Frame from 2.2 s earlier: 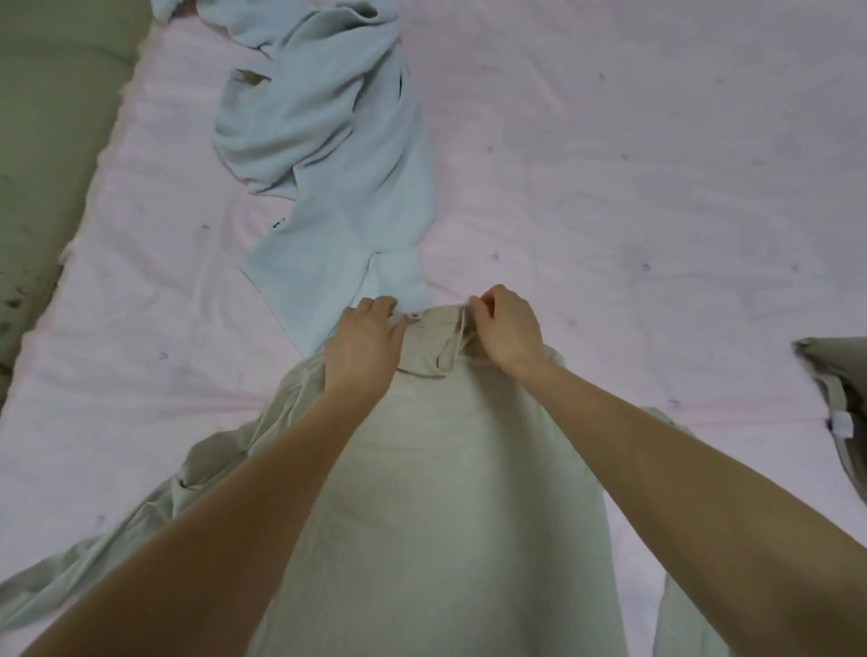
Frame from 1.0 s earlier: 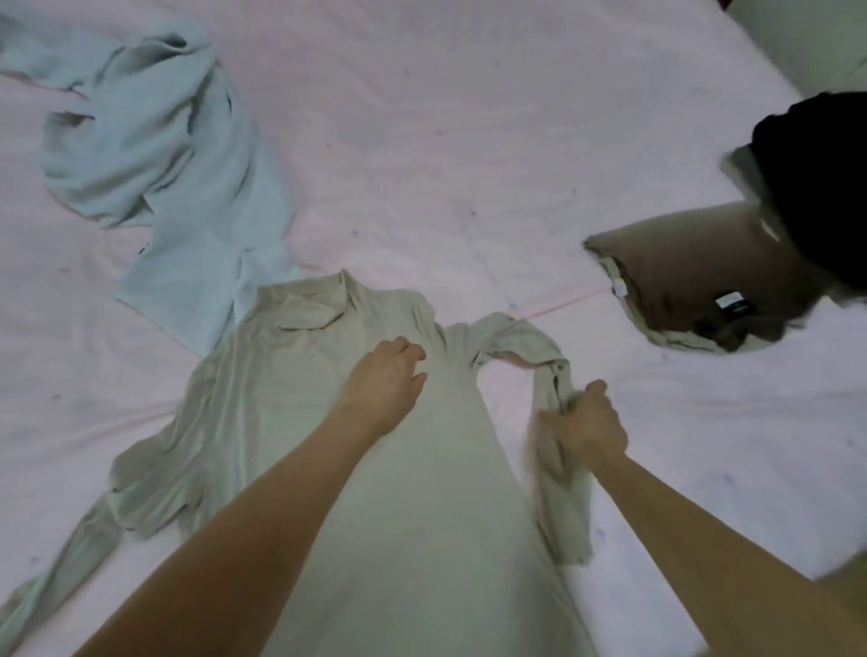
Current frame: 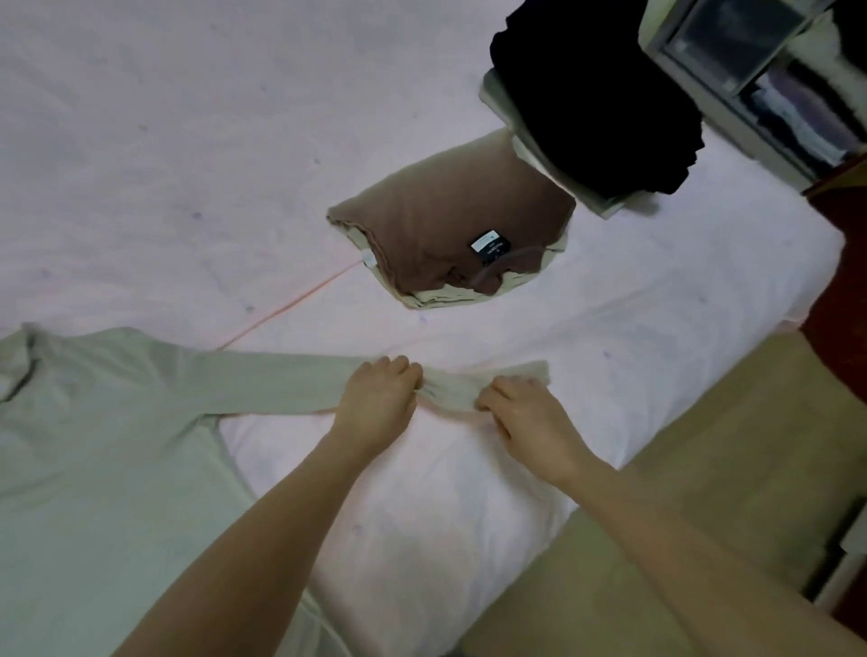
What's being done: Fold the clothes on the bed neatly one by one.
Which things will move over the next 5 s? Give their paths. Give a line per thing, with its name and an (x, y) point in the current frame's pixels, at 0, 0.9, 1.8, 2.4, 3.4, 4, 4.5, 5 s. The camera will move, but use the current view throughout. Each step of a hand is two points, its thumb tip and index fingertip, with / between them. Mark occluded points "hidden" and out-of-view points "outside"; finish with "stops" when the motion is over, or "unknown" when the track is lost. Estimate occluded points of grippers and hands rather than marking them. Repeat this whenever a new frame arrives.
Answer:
beige long-sleeved turtleneck shirt: (88, 535) (179, 483) (184, 496) (9, 624) (20, 633) (41, 610) (47, 566) (63, 574)
left hand: (400, 404)/(407, 396) (504, 374)/(498, 371) (504, 404)/(474, 354) (324, 318)/(380, 356) outside (142, 413)/(131, 392) (129, 393)/(140, 404) (174, 445)/(132, 428)
right hand: (509, 415)/(491, 418) (543, 362)/(548, 366) (559, 360)/(562, 366) (334, 338)/(341, 344) outside (219, 357)/(181, 357) (154, 359)/(160, 363) (156, 343)/(151, 353)

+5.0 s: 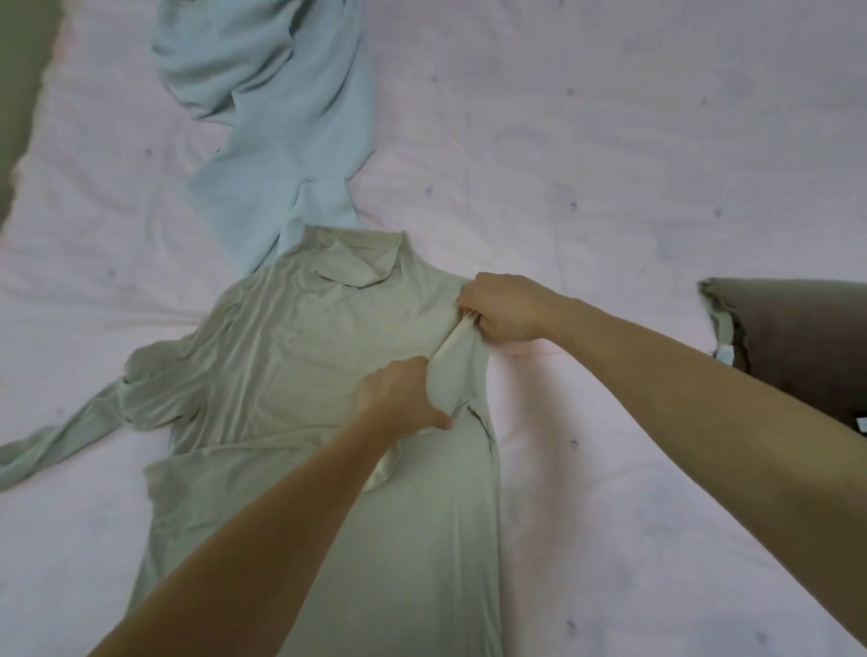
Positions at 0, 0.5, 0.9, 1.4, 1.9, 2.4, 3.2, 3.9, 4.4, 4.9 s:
beige long-sleeved turtleneck shirt: (332, 467) (333, 461) (329, 476) (326, 472) (331, 459) (334, 478) (269, 539) (288, 524) (322, 476) (329, 460)
left hand: (453, 418)/(420, 371) (410, 363)/(401, 392) (438, 398)/(413, 405) (461, 343)/(443, 324) (467, 304)/(461, 319) (341, 392)/(336, 380) (148, 640)/(142, 626) (176, 566)/(181, 536) (411, 384)/(402, 355) (454, 321)/(437, 335)
right hand: (487, 316)/(479, 323) (468, 307)/(476, 302) (503, 432)/(488, 421) (483, 315)/(466, 308) (494, 280)/(488, 290) (435, 429)/(427, 417) (169, 614)/(171, 620) (285, 578)/(292, 581) (482, 428)/(486, 420) (469, 306)/(447, 291)

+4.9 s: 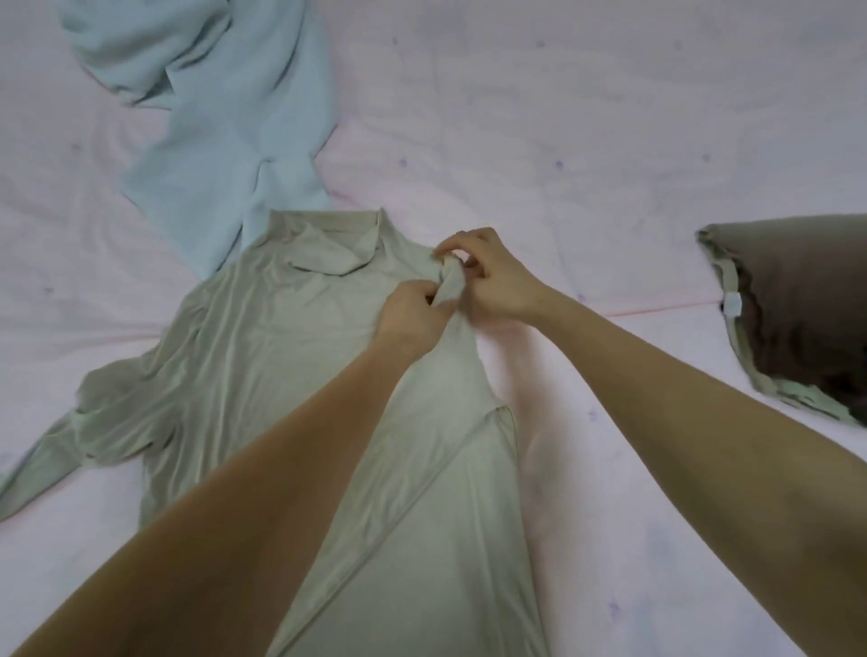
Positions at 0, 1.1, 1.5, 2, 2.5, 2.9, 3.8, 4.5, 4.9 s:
beige long-sleeved turtleneck shirt: (332, 467) (322, 479) (313, 517) (222, 557) (276, 502) (288, 468) (203, 523) outside outside
left hand: (449, 299)/(434, 316) (464, 350)/(462, 294) (200, 408)/(202, 377) outside/(3, 469) (114, 374)/(122, 356) (89, 341)/(101, 358) outside outside outside
right hand: (463, 281)/(438, 267) (489, 422)/(472, 400) (309, 437)/(330, 433) (102, 406)/(106, 395) (200, 316)/(180, 295) (180, 268)/(182, 272) (39, 399)/(37, 391) outside outside

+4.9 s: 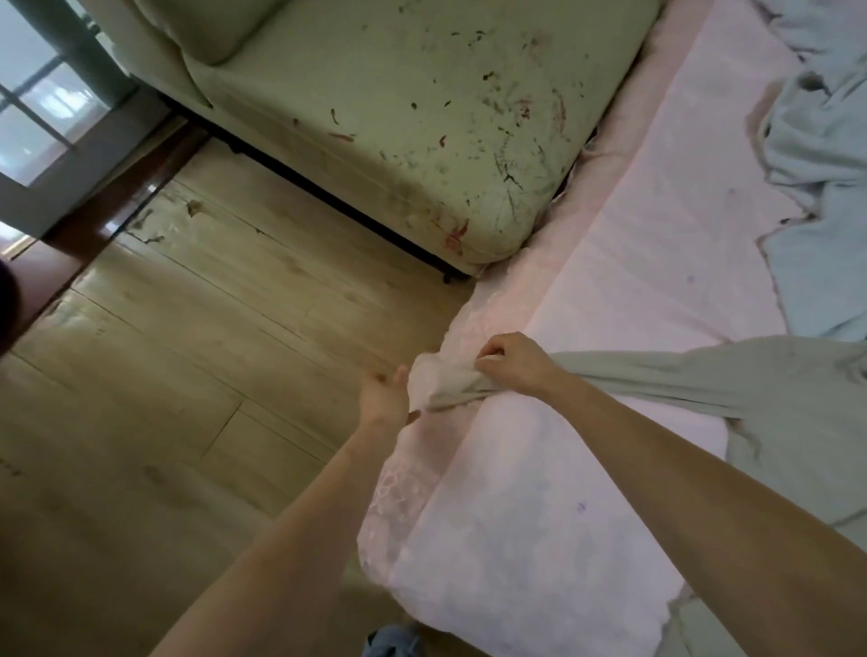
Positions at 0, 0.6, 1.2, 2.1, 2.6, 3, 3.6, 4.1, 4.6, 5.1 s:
beige long-sleeved turtleneck shirt: (806, 501) (802, 450) (850, 520) outside outside (866, 589) (861, 562) outside outside outside
left hand: (402, 366)/(392, 376) (450, 322)/(466, 330) (436, 296)/(443, 303) outside outside (832, 540)/(859, 504) (767, 444)/(765, 425) (780, 463)/(770, 428) (743, 428)/(773, 408) (743, 434)/(752, 440)
right hand: (480, 361)/(478, 365) (461, 319)/(459, 303) (513, 316)/(503, 320) outside outside outside (783, 388)/(783, 392) (784, 365)/(808, 376) (794, 348)/(789, 349) (789, 374)/(797, 369)

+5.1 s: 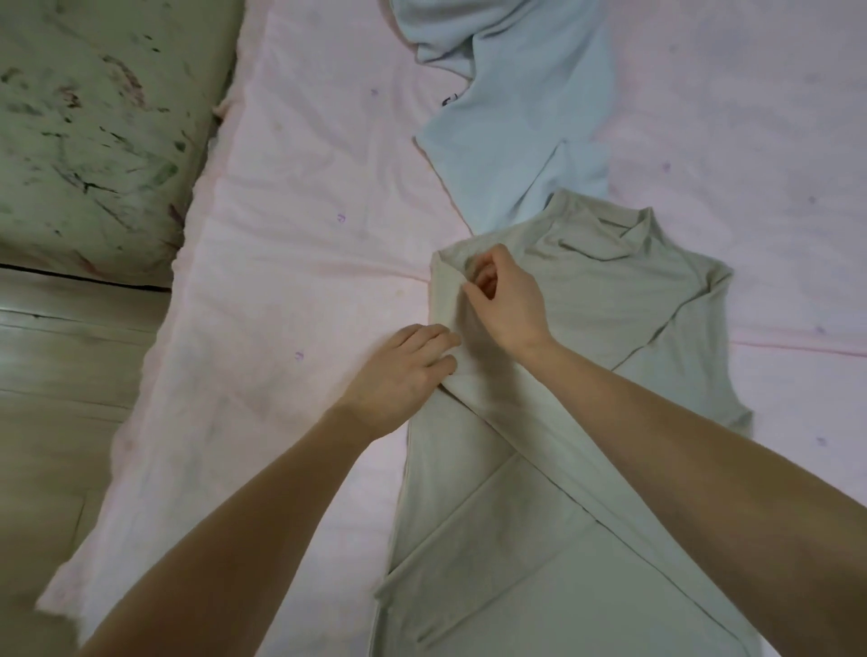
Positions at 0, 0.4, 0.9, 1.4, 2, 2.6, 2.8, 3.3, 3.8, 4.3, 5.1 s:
beige long-sleeved turtleneck shirt: (583, 447) (575, 441) (553, 435) (560, 454) (597, 496) (571, 477) (562, 459) stops
left hand: (428, 370)/(440, 373) (422, 372)/(446, 367) (577, 452)/(595, 440) (616, 559)/(639, 550) (673, 613)/(673, 602) (487, 354)/(511, 337) (519, 367)/(542, 352) (522, 370)/(559, 360) (521, 370)/(541, 355) (492, 345)/(528, 310) (447, 257)/(472, 232)
right hand: (465, 282)/(476, 272) (481, 291)/(484, 289) (732, 531)/(740, 529) (755, 605)/(750, 599) outside (599, 426)/(605, 404) (613, 408)/(626, 413) (573, 451)/(560, 412) (543, 452)/(540, 429) (597, 410)/(604, 395) (511, 276)/(509, 265)

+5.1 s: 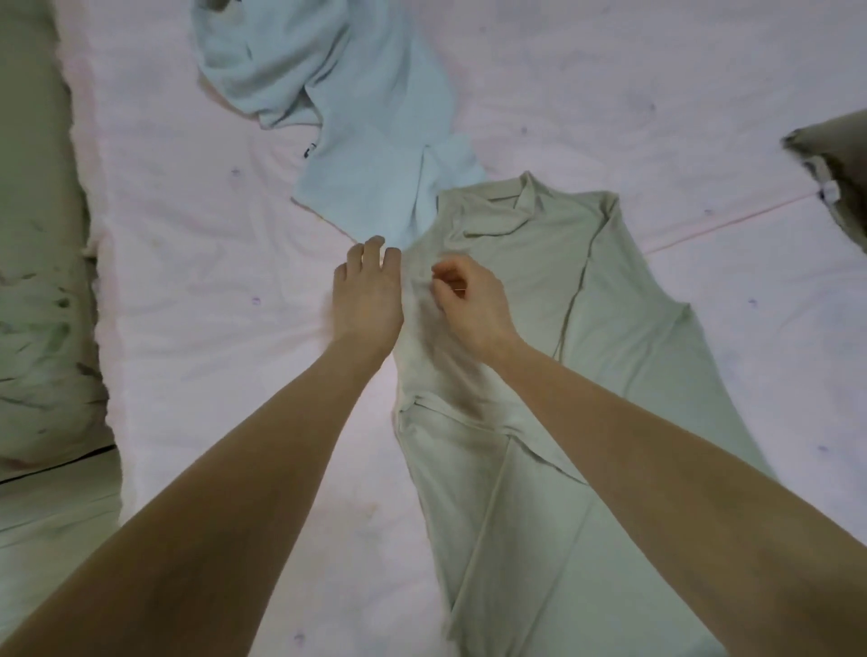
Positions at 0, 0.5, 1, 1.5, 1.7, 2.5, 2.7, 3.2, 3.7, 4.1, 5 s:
beige long-sleeved turtleneck shirt: (558, 420) (556, 420) (564, 420) (565, 416) (575, 423) (577, 419) (592, 447) (586, 434) (562, 398) (582, 401) (555, 389)
left hand: (374, 292)/(386, 260) (558, 411)/(597, 401) (557, 377)/(561, 361) (538, 441)/(599, 393) (572, 427)/(609, 387) (617, 490)/(627, 477) (634, 505)/(632, 494) (657, 485)/(650, 430) (666, 492)/(687, 412) (553, 295)/(539, 263) (443, 228)/(439, 232)
right hand: (438, 284)/(432, 276) (647, 449)/(657, 446) (719, 465)/(715, 469) (748, 477)/(748, 470) (704, 477)/(698, 434) (745, 528)/(745, 523) (791, 573)/(766, 542) (759, 502)/(773, 506) (789, 483)/(792, 489) (633, 277)/(628, 278) (568, 199)/(564, 202)

